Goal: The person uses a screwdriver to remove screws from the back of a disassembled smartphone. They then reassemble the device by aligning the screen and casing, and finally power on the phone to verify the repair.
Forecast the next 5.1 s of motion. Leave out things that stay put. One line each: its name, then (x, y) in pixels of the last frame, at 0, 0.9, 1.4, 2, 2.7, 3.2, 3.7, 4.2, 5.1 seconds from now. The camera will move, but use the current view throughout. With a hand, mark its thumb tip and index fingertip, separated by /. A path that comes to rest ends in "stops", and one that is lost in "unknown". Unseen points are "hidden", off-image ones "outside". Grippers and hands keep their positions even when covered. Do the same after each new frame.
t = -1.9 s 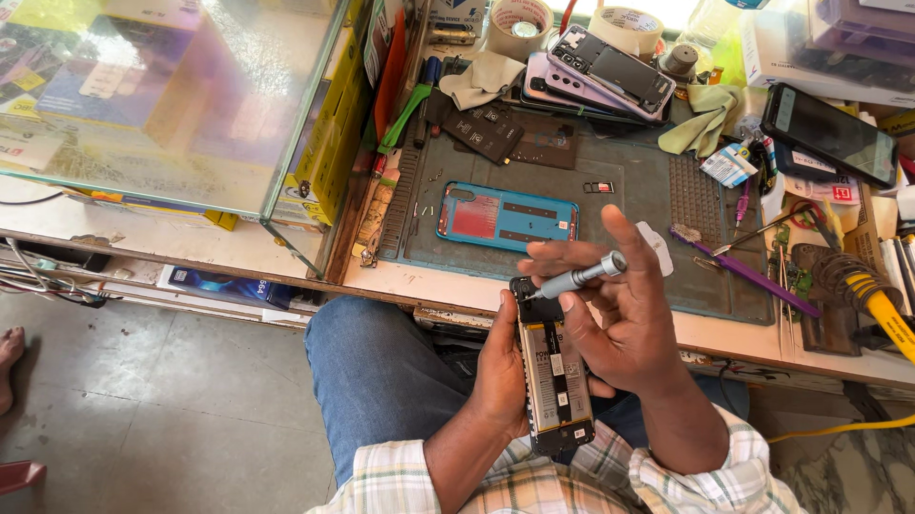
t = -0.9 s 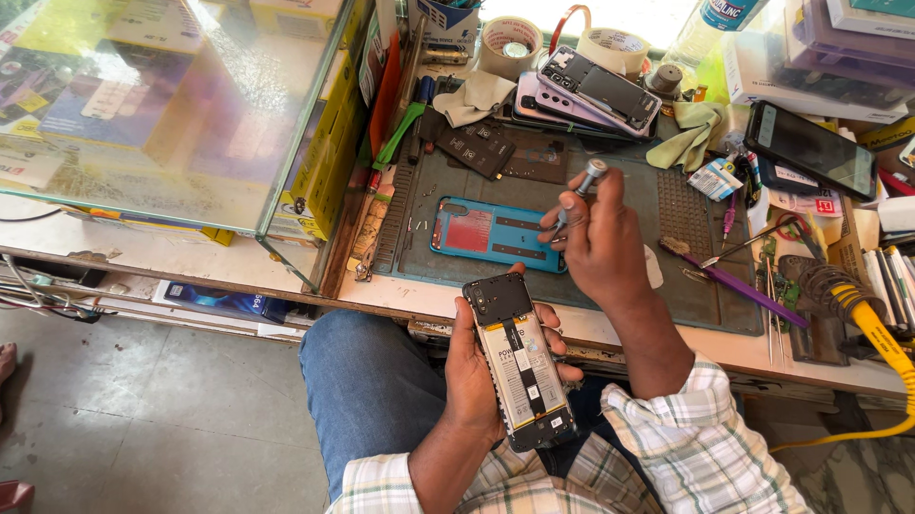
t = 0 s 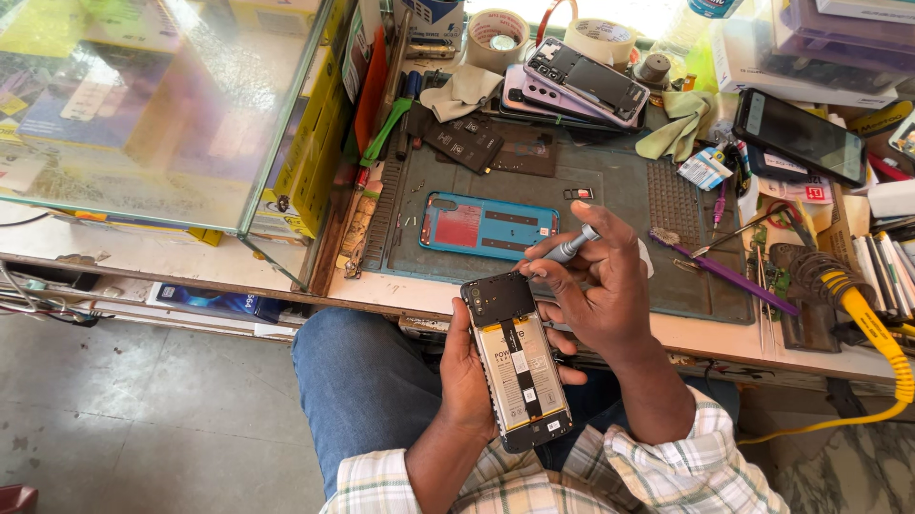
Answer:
grey precision screwdriver: (566, 250) (575, 265) (569, 269) (567, 260) (567, 254) (568, 252) (567, 251) (563, 253) (580, 230)
left hand: (453, 299)/(548, 298) (453, 299)/(525, 264) (455, 302)/(531, 275) (463, 298)/(554, 300) (461, 298)/(533, 270) (463, 299)/(535, 271) (461, 297)/(534, 270) (461, 299)/(532, 269) (454, 300)/(524, 268)
right hand: (537, 267)/(576, 207) (538, 275)/(595, 233) (539, 284)/(584, 238) (550, 276)/(559, 229) (559, 273)/(570, 217) (558, 266)/(568, 214) (554, 262)/(565, 212) (564, 261)/(565, 211) (561, 247)/(602, 176)

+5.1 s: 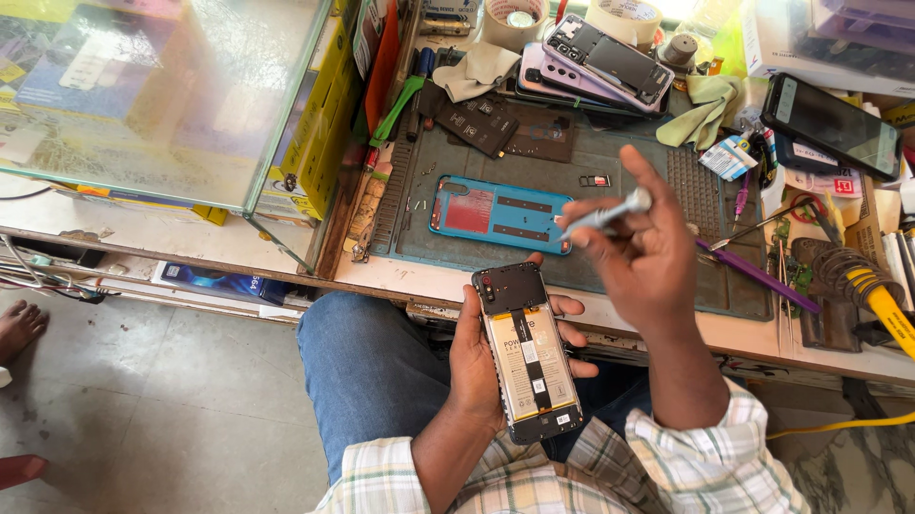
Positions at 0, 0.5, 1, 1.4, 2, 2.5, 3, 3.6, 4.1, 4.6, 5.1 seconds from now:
grey precision screwdriver: (600, 217) (587, 180) (577, 230) (577, 233) (567, 235) (576, 233) (568, 237) (569, 241) (570, 240) (571, 238) (580, 236)
left hand: (465, 286)/(539, 256) (467, 285)/(538, 254) (466, 289)/(554, 279) (466, 289)/(556, 282) (466, 287)/(541, 260) stops
right hand: (580, 234)/(627, 160) (572, 179)/(584, 169) (551, 248)/(592, 183) (550, 248)/(584, 186) (553, 250)/(572, 200) (579, 242)/(585, 186) (582, 244)/(576, 196) (584, 249)/(571, 197) (575, 248)/(575, 195) (586, 245)/(582, 190) (571, 255)/(608, 170)

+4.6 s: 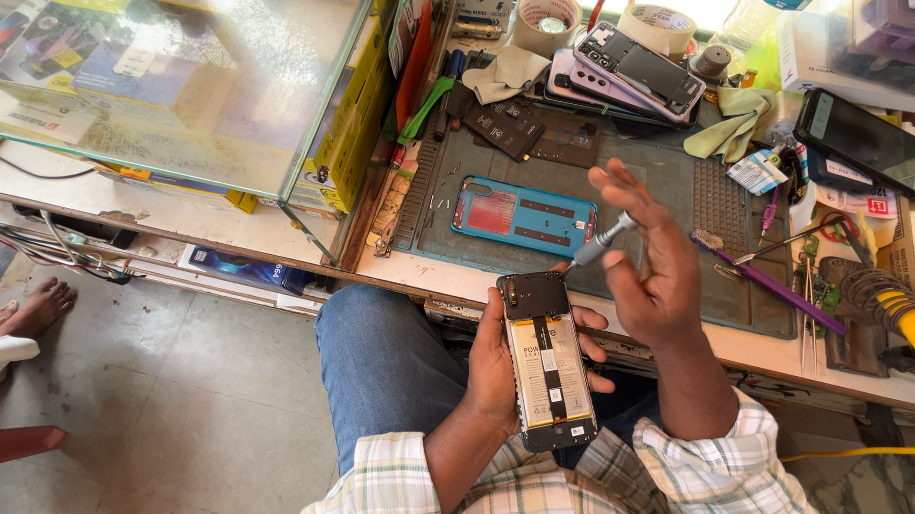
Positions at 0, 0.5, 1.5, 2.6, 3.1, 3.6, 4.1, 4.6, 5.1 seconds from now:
grey precision screwdriver: (598, 244) (606, 242) (628, 198) (572, 254) stops
left hand: (491, 288)/(566, 262) (488, 289)/(564, 264) (487, 289)/(563, 265) (491, 293)/(585, 307) (490, 293)/(582, 306) (490, 292)/(586, 315) (492, 291)/(584, 314) (491, 288)/(583, 305) (493, 289)/(587, 313)
right hand: (612, 251)/(612, 196) (596, 261)/(638, 178) (609, 200)/(626, 184) (549, 267)/(571, 219) (583, 275)/(572, 215) (582, 262)/(578, 207) (577, 266)/(575, 211) (571, 267)/(574, 214) (570, 271)/(579, 208)

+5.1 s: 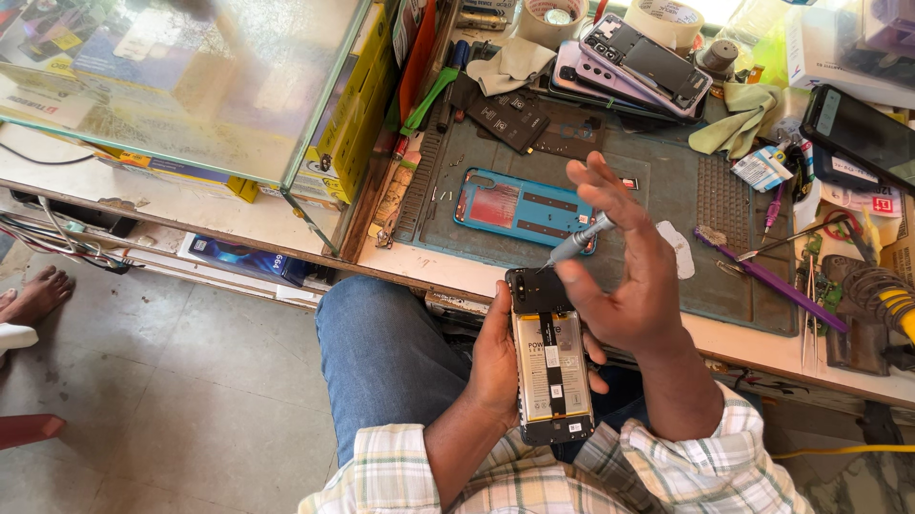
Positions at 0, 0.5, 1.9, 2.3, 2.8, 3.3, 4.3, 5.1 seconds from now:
grey precision screwdriver: (576, 241) (577, 245) (626, 189) (625, 186) (576, 240) (568, 249) (564, 255) (561, 250)
left hand: (495, 281)/(590, 307) (496, 283)/(587, 303) (493, 281)/(570, 259) (497, 280)/(572, 261) (497, 284)/(588, 302) stops
right hand: (574, 264)/(586, 199) (574, 267)/(588, 211) (598, 196)/(621, 184) (608, 185)/(620, 177) (548, 256)/(591, 189) (538, 264)/(575, 213) (536, 270)/(571, 222) (583, 254)/(563, 194)

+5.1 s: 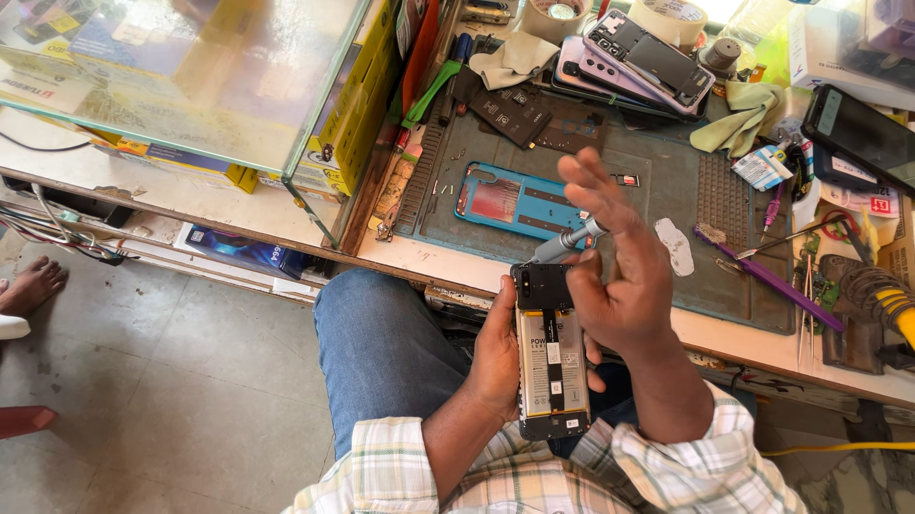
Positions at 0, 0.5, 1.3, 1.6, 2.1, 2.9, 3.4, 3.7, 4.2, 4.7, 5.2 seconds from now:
opened smartphone with exposed battery: (550, 351) (550, 351) (551, 352) (553, 352) (553, 353) (552, 351) (555, 353) (554, 353) (556, 355) (565, 365) (564, 366)
grey precision screwdriver: (565, 244) (565, 246) (569, 242) (571, 244) (571, 245) (613, 222) (647, 186) (639, 188) (731, 180) (746, 203) (746, 203)
left hand: (496, 277)/(590, 301) (496, 279)/(578, 273) (500, 277)/(592, 301) (503, 279)/(591, 302) (503, 279)/(592, 305) (500, 276)/(579, 261) (503, 277)/(580, 256) (503, 275)/(581, 256) (505, 279)/(582, 254) (518, 287)/(595, 265) (520, 288)/(595, 268)
right hand: (587, 248)/(568, 187) (593, 252)/(575, 199) (571, 256)/(584, 201) (565, 250)/(580, 200) (581, 248)/(580, 203) (588, 240)/(658, 152) (629, 190)/(648, 171) (623, 184)/(639, 179) (707, 193)/(735, 174) (740, 264)/(739, 252) (739, 270)/(742, 260)

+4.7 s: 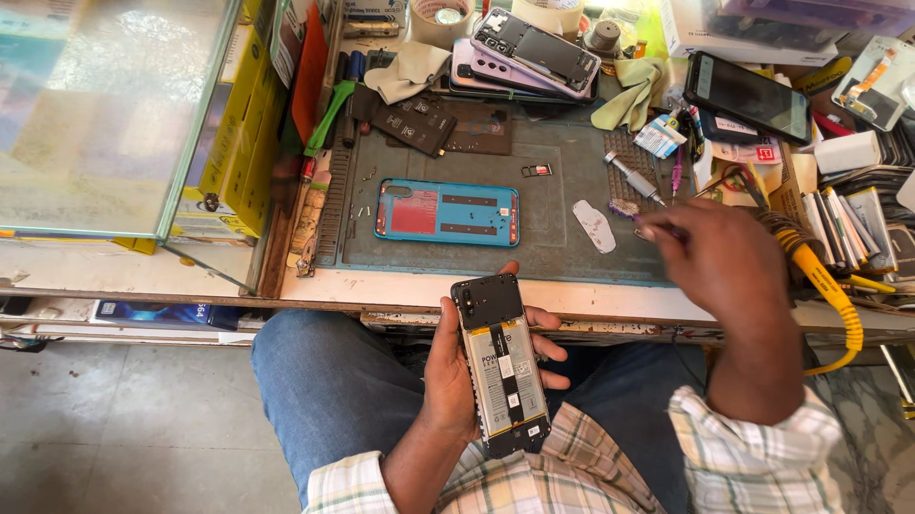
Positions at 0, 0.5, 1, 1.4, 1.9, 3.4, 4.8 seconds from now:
opened smartphone with exposed battery: (500, 366) (500, 367) (500, 370) (510, 378) (522, 387) (527, 396) (515, 383)
small metal pry tool: (643, 234) (643, 235) (639, 238) (607, 265) (555, 301) (561, 315) (557, 318)
left hand: (441, 299)/(513, 262) (443, 300)/(514, 264) (443, 302)/(513, 268) (454, 305)/(537, 274) (475, 317)/(566, 321) (486, 315)/(575, 334) (460, 316)/(554, 302)
right hand: (645, 234)/(643, 223) (648, 240)/(649, 230) (656, 245)/(661, 235) (609, 276)/(609, 263) (568, 304)/(561, 294) (572, 309)/(560, 311) (570, 323)/(558, 310)

